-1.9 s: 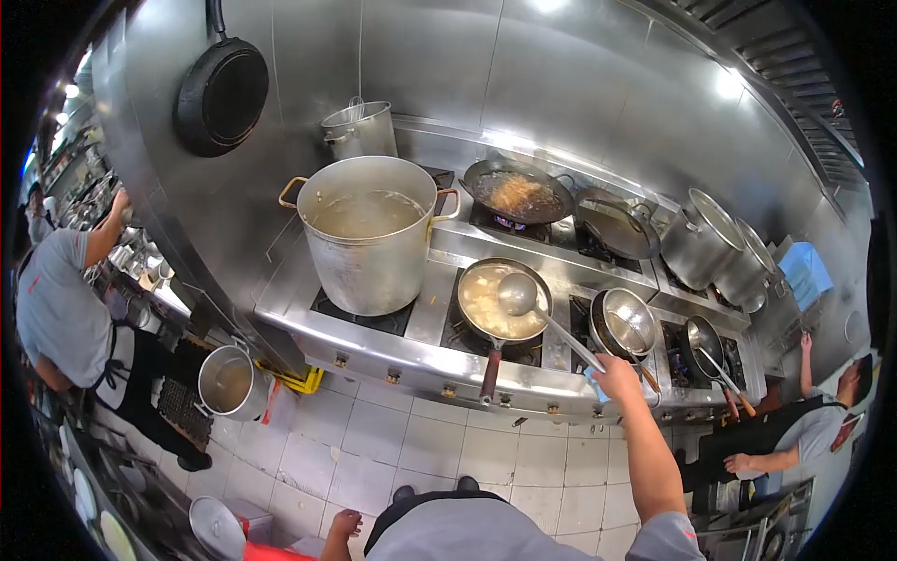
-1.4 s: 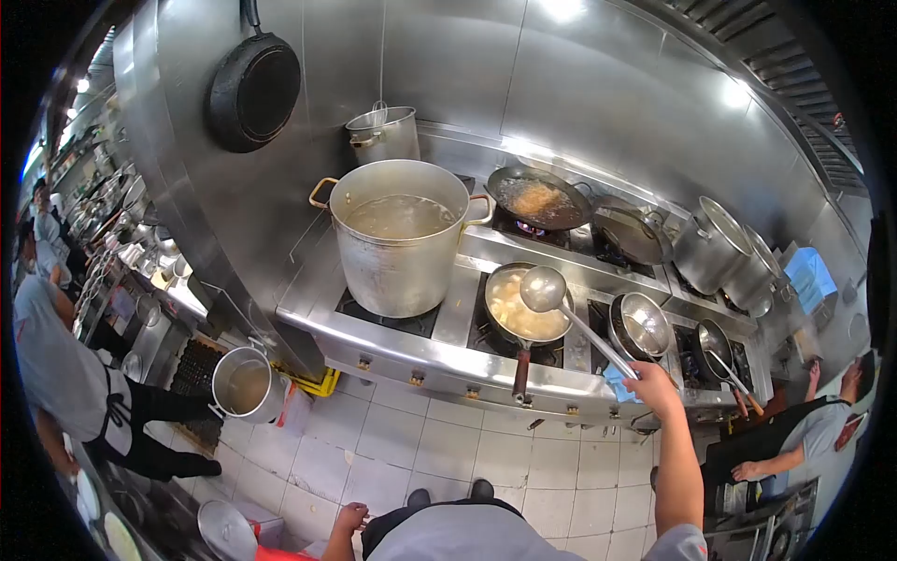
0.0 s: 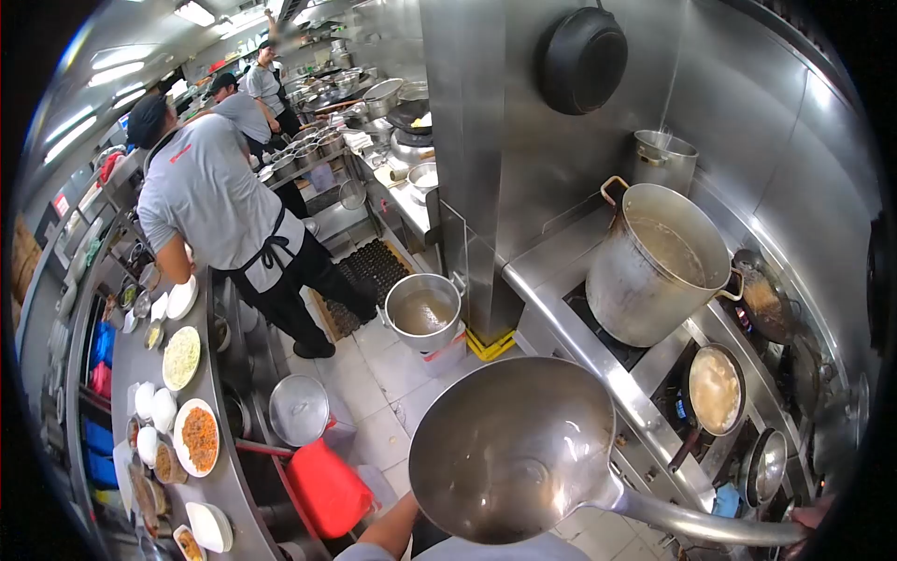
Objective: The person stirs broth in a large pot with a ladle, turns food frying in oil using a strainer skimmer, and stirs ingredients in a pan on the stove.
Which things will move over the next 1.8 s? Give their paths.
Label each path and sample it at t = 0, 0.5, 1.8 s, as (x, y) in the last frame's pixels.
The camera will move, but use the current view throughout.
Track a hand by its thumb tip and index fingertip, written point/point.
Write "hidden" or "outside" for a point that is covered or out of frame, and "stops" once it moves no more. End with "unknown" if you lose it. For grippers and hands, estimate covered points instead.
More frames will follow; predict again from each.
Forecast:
steel ladle with wooden handle: (605, 491) (560, 508) (729, 439)

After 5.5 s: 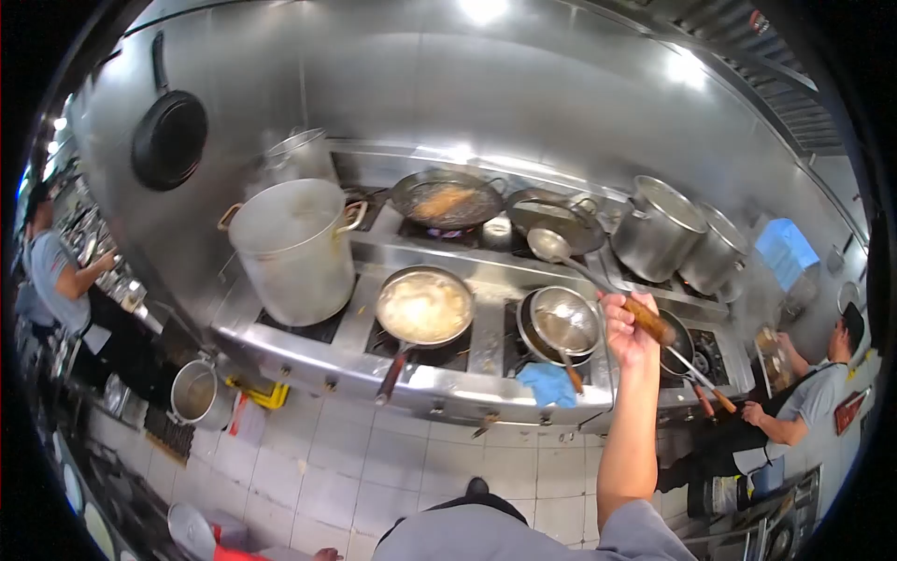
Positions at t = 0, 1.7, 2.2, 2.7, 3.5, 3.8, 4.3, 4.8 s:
steel ladle with wooden handle: (589, 275) hidden hidden (653, 222) (453, 372) (472, 366) (500, 349) (498, 342)

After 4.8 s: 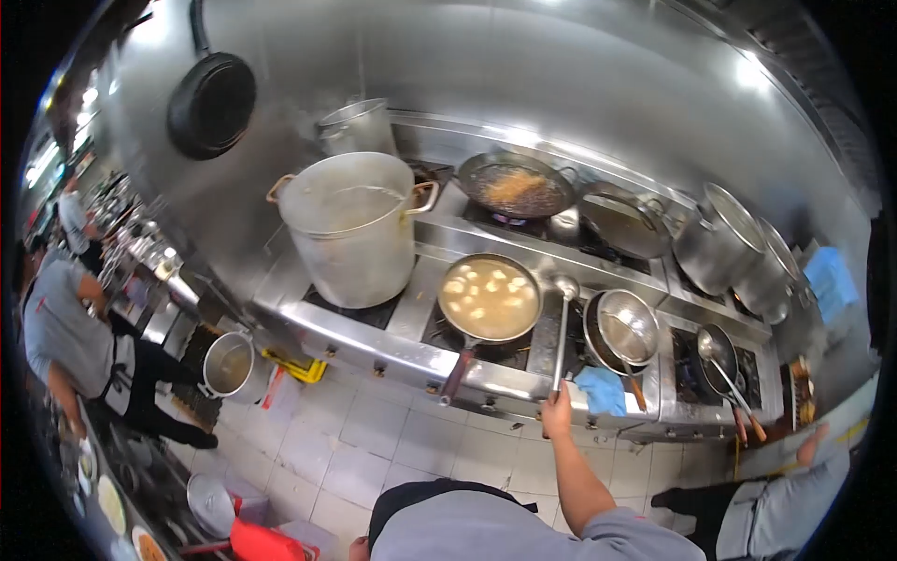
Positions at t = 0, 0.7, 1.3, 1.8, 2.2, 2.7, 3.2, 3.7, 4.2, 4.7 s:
steel ladle with wooden handle: (562, 344) (409, 239) (285, 227) (308, 223) (325, 221) (341, 219) (309, 213) (320, 211) hidden hidden
left hand: (369, 533)/(371, 533) (329, 507)/(329, 505) (273, 517)/(271, 511) unknown
right hand: (548, 398)/(563, 377) (445, 360)/(452, 310) (328, 202)/(334, 189) unknown

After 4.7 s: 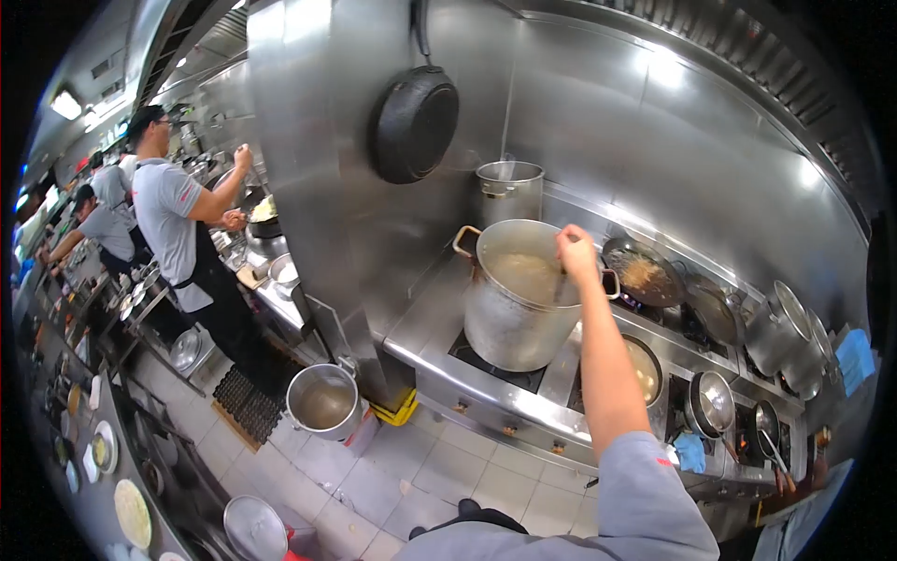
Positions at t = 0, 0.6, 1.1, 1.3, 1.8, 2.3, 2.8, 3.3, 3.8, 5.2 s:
steel ladle with wooden handle: hidden (524, 280) (522, 284) (540, 292) (548, 289) (538, 276) (585, 290) (546, 287) (558, 279) (549, 291)

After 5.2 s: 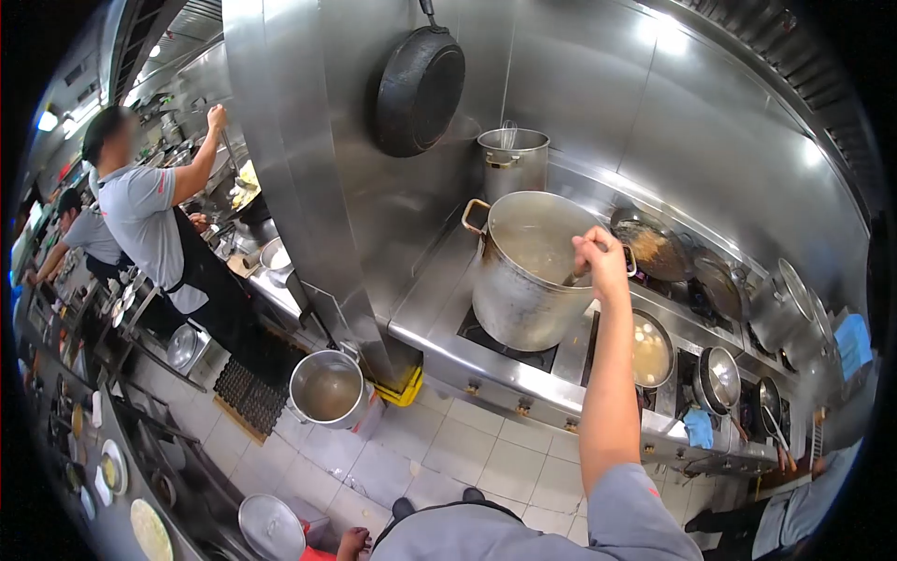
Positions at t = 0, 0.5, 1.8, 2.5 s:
steel ladle with wooden handle: (576, 275) (535, 259) (559, 242) (572, 271)
right hand: (576, 235)/(585, 247) (544, 228)/(551, 238) (543, 231)/(553, 240) (565, 220)/(575, 231)

